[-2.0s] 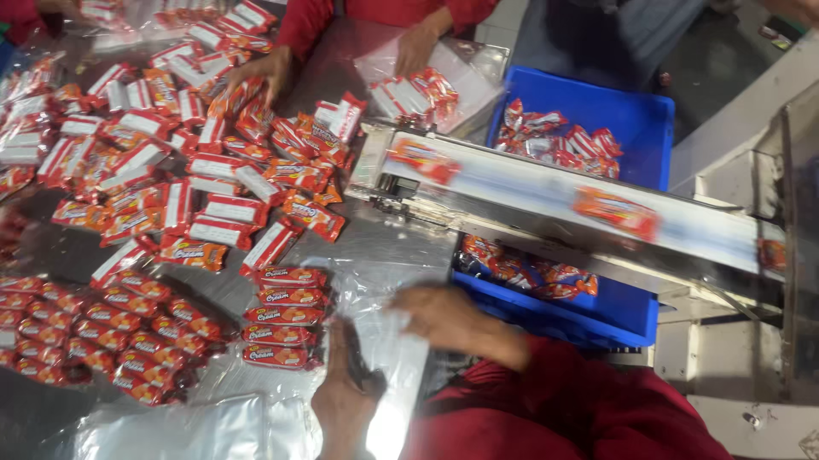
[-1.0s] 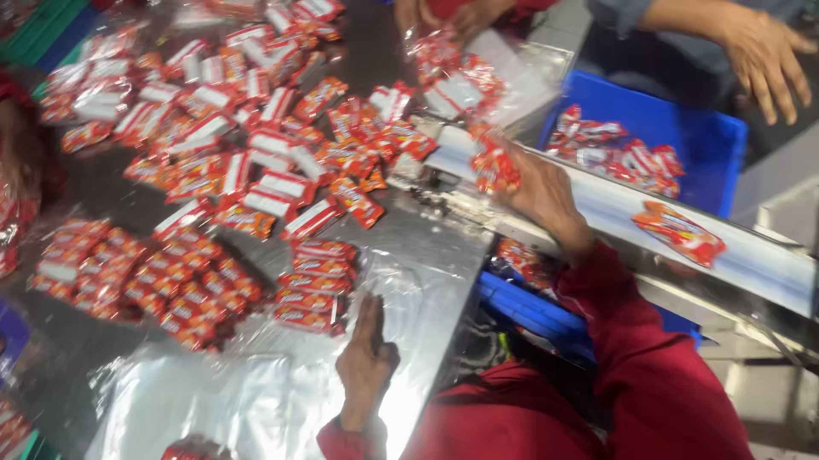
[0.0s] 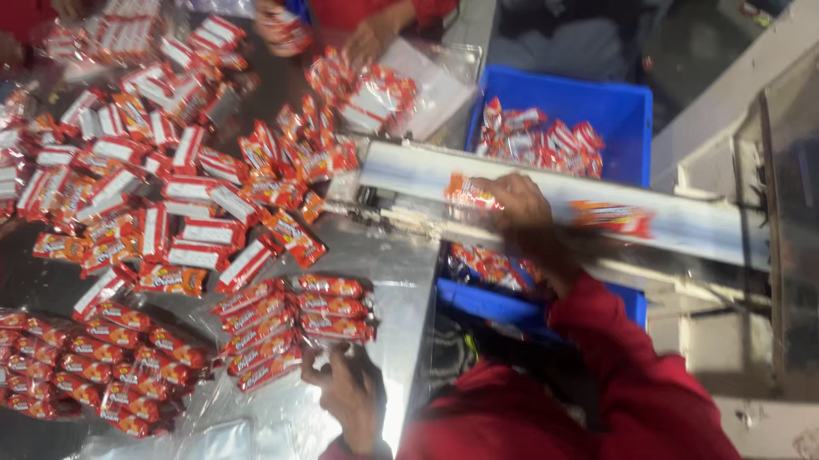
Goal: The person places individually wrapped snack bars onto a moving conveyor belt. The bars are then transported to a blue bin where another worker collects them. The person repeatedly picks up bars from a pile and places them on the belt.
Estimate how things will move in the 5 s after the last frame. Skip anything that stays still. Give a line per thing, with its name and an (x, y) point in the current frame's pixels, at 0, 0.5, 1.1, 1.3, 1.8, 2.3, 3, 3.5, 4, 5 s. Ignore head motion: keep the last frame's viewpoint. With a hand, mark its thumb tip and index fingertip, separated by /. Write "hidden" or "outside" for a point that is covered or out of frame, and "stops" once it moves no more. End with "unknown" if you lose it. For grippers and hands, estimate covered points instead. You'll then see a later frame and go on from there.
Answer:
clear plastic bag of snack bars: (294, 330) (303, 323) (271, 334) (268, 346) (99, 353) stops
clear plastic bag of snack bars: hidden hidden hidden hidden (268, 341) (331, 320) (333, 308) (319, 312) (322, 319) (325, 324)
bunch of orange snack bars: (333, 307) (333, 307) (307, 309) (303, 321) (131, 325) stops
pair of orange snack bars: (476, 194) (367, 329) (320, 355) (309, 378) (117, 375) stops
bunch of orange snack bars: hidden hidden hidden hidden hidden (426, 159) (406, 154) (364, 258) (333, 310) (347, 314)
left hand: (354, 346)/(339, 337) (368, 362)/(338, 328) (377, 367)/(346, 323) (367, 370)/(335, 324) (350, 378)/(295, 368) (342, 370)/(345, 357) (411, 312)/(389, 306) (365, 343)/(358, 341) (330, 342)/(314, 338) (326, 347)/(323, 342)
right hand: (497, 203)/(486, 169) (410, 327)/(390, 294) (375, 349)/(372, 314) (390, 349)/(370, 329) (301, 362)/(255, 344) (474, 190)/(484, 159) (425, 177)/(412, 144) (388, 276)/(369, 231) (351, 340)/(349, 278) (369, 328)/(363, 272)

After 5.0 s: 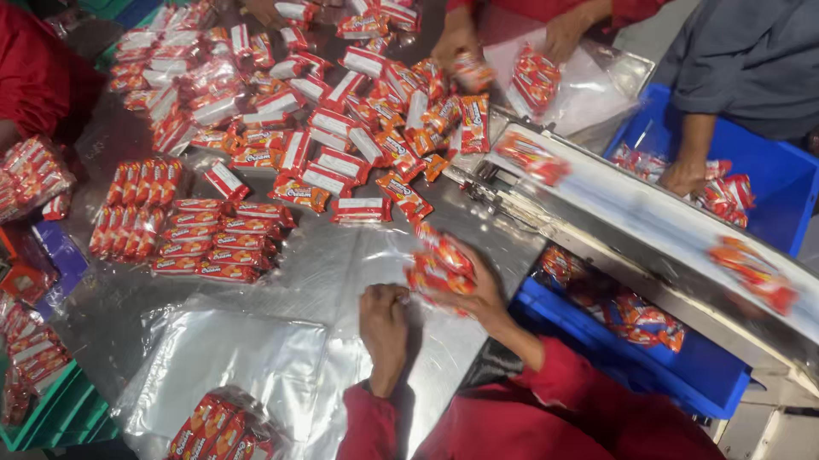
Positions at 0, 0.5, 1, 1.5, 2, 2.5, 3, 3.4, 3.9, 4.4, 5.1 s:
clear plastic bag of snack bars: (397, 275) (412, 270) (425, 238) (413, 251) (419, 252) (357, 259) (352, 263) (361, 257) (382, 254) (347, 261) (357, 254)
bunch of orange snack bars: (442, 268) (420, 276) (369, 226) (369, 226) (369, 226) (369, 226) (369, 226) (369, 226) (369, 226) (328, 242) (352, 226)
pair of orange snack bars: hidden hidden (567, 149) (515, 174) (430, 280) (353, 269) (353, 269) (353, 269) (353, 269) (335, 285) (352, 270)
bunch of orange snack bars: hidden hidden hidden hidden hidden (702, 239) (614, 158) (578, 159) (462, 257) (384, 248) (417, 241)
left hand: (390, 296)/(389, 290) (430, 339)/(426, 306) (444, 322)/(441, 284) (422, 301)/(412, 276) (435, 319)/(425, 267) (394, 313)/(397, 280) (399, 309)/(396, 268) (400, 319)/(407, 287) (413, 323)/(392, 266) (426, 294)/(424, 266) (407, 310)/(415, 278)
right hand: (439, 292)/(449, 239) (408, 288)/(414, 250) (531, 180)/(545, 138) (488, 201)/(495, 164) (440, 307)/(443, 263) (484, 298)/(477, 280) (591, 188)/(604, 154) (567, 199)/(585, 139) (474, 271)/(444, 224) (399, 276)/(421, 255) (477, 148)/(494, 95)

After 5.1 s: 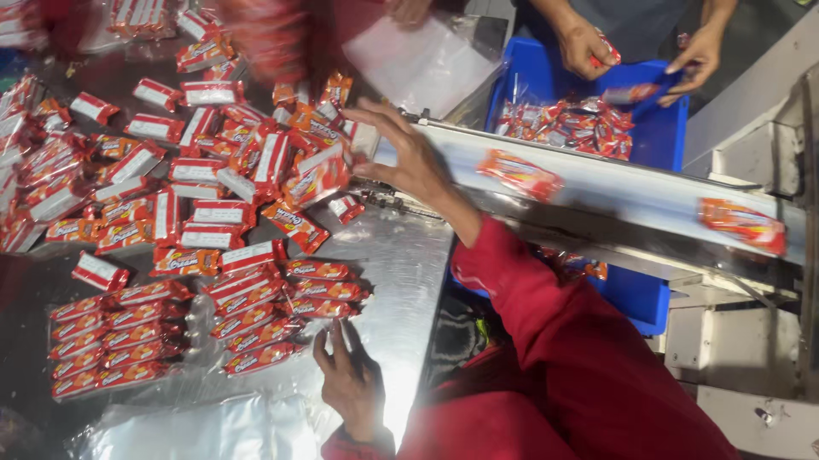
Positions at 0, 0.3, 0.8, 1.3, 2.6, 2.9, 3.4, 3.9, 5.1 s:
clear plastic bag of snack bars: (282, 313) (286, 319) (305, 305) (259, 314) (97, 320) stops
clear plastic bag of snack bars: hidden hidden hidden hidden (352, 275) (348, 281) (328, 304) (350, 318) (349, 275)
bunch of orange snack bars: (248, 300) (248, 300) (248, 300) (202, 308) (59, 305) stops
pair of orange snack bars: (262, 346) (262, 346) (262, 346) (201, 356) (49, 352) stops
bunch of orange snack bars: (325, 289) (325, 289) (325, 289) (279, 296) (130, 296) stops
pair of orange snack bars: (520, 175) (406, 158) (378, 326) (279, 338) (120, 343) stops
bunch of orange snack bars: hidden hidden hidden hidden (450, 141) (455, 133) (340, 304) (381, 319) (342, 271)
left hand: (352, 350)/(349, 316) (360, 362)/(353, 316) (366, 336)/(320, 311) (336, 345)/(312, 310) (378, 308)/(368, 296) (360, 318)/(364, 310) (321, 327)/(318, 320) (353, 353)/(318, 311) (373, 331)/(364, 310)
right hand: (366, 173)/(363, 120) (415, 177)/(399, 145) (386, 325)/(372, 296) (333, 315)/(325, 296) (461, 175)/(457, 138) (462, 172)/(458, 117) (352, 337)/(336, 282) (382, 312)/(369, 302) (419, 170)/(421, 131)

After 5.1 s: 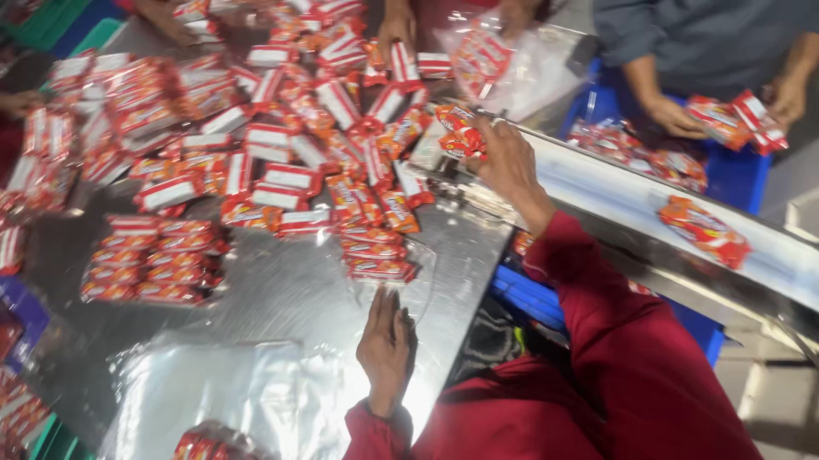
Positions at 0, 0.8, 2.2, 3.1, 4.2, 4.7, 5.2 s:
clear plastic bag of snack bars: (381, 259) (329, 268) (340, 275) (353, 280) (351, 275) (333, 272) (173, 256)
bunch of orange snack bars: (375, 254) (314, 246) (148, 239) stops
pair of orange snack bars: (461, 133) (303, 289) (135, 279) stops
bunch of orange snack bars: hidden hidden (395, 256) (394, 277) (207, 244) stops
pair of orange snack bars: hidden hidden hidden hidden (480, 197) (383, 306) (190, 284)
left hand: (395, 317)/(390, 296) (397, 326)/(383, 291) (384, 332)/(364, 285) (422, 345)/(423, 294) (394, 312)/(381, 287) (395, 325)/(367, 280) (329, 384)/(307, 372)
right hand: (467, 168)/(476, 129) (376, 318)/(359, 301) (437, 269)/(392, 232) (395, 297)/(403, 251) (475, 223)/(474, 182) (415, 322)/(398, 279) (349, 233)/(350, 194)

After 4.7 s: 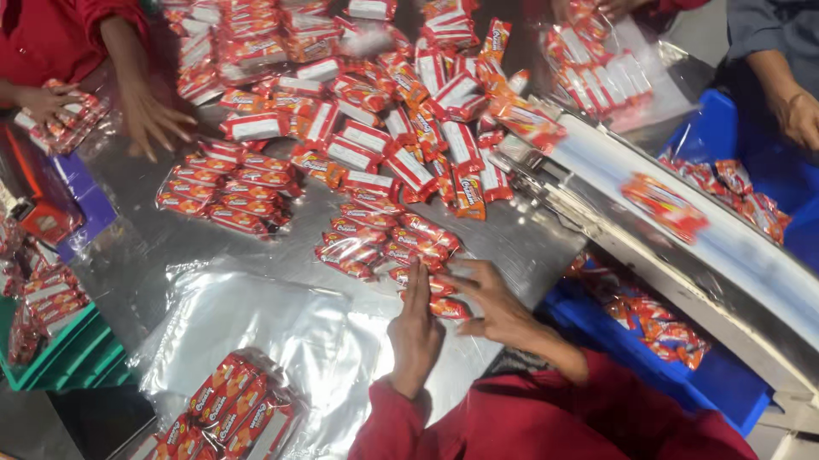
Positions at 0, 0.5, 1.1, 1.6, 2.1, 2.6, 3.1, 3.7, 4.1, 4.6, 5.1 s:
clear plastic bag of snack bars: (388, 249) (250, 199) stops
clear plastic bag of snack bars: hidden hidden hidden hidden hidden hidden hidden hidden (402, 331) (384, 309) (420, 298)
pair of orange snack bars: (433, 293) (269, 227) stops
bunch of orange snack bars: hidden hidden (455, 238) (493, 247) (468, 248) (458, 278) (440, 277) (621, 152) (574, 136) (437, 291) (450, 296)
left hand: (434, 314)/(420, 264) (359, 355)/(340, 338) (363, 337)/(351, 328) (362, 378)/(339, 361) (458, 260)/(464, 227) (355, 360)/(338, 349) (399, 346)/(384, 337) (412, 327)/(411, 317) (428, 340)/(435, 331) (379, 298)/(381, 293) (424, 333)/(411, 275)
right hand: (454, 316)/(447, 271) (408, 215)/(417, 177) (460, 268)/(467, 243) (515, 246)/(523, 215) (585, 229)/(611, 193) (469, 289)/(452, 260) (454, 304)/(437, 266) (612, 188)/(654, 153) (569, 178)/(593, 119) (435, 321)/(443, 272) (448, 318)/(454, 273)

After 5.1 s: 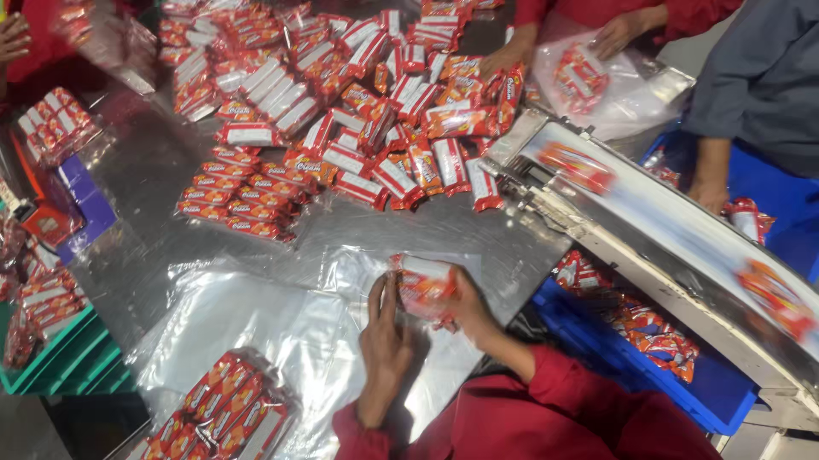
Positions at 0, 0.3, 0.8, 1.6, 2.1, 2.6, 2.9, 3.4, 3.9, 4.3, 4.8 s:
clear plastic bag of snack bars: (397, 291) (399, 272) (431, 233) (445, 243) (409, 238) (364, 243) (374, 244) (385, 239) (389, 257) (395, 243) (385, 242)
bunch of orange snack bars: (426, 289) (407, 284) (450, 227) (450, 227) (408, 211) (385, 216) stops
pair of orange snack bars: hidden hidden (656, 226) (480, 274) (405, 245) (390, 250) stops
bunch of orange snack bars: hidden hidden hidden hidden hidden (615, 191) (579, 149) (621, 139) (431, 256) (435, 239) (435, 239)
pair of orange snack bars: hidden hidden hidden hidden hidden hidden hidden hidden hidden (712, 243) (590, 165)
left hand: (402, 326)/(387, 269) (443, 357)/(450, 309) (441, 295)/(439, 271) (447, 296)/(442, 257) (458, 308)/(464, 264) (421, 304)/(410, 260) (414, 295)/(413, 256) (421, 315)/(423, 271) (443, 323)/(448, 272) (443, 283)/(439, 271) (430, 304)/(430, 275)
right hand: (425, 311)/(430, 268) (416, 318)/(412, 267) (506, 258)/(503, 234) (464, 292)/(462, 256) (421, 278)/(413, 252) (583, 220)/(600, 186) (565, 180)/(574, 153) (590, 174)/(622, 118) (432, 264)/(434, 233) (482, 239)/(491, 198) (570, 195)/(601, 156)

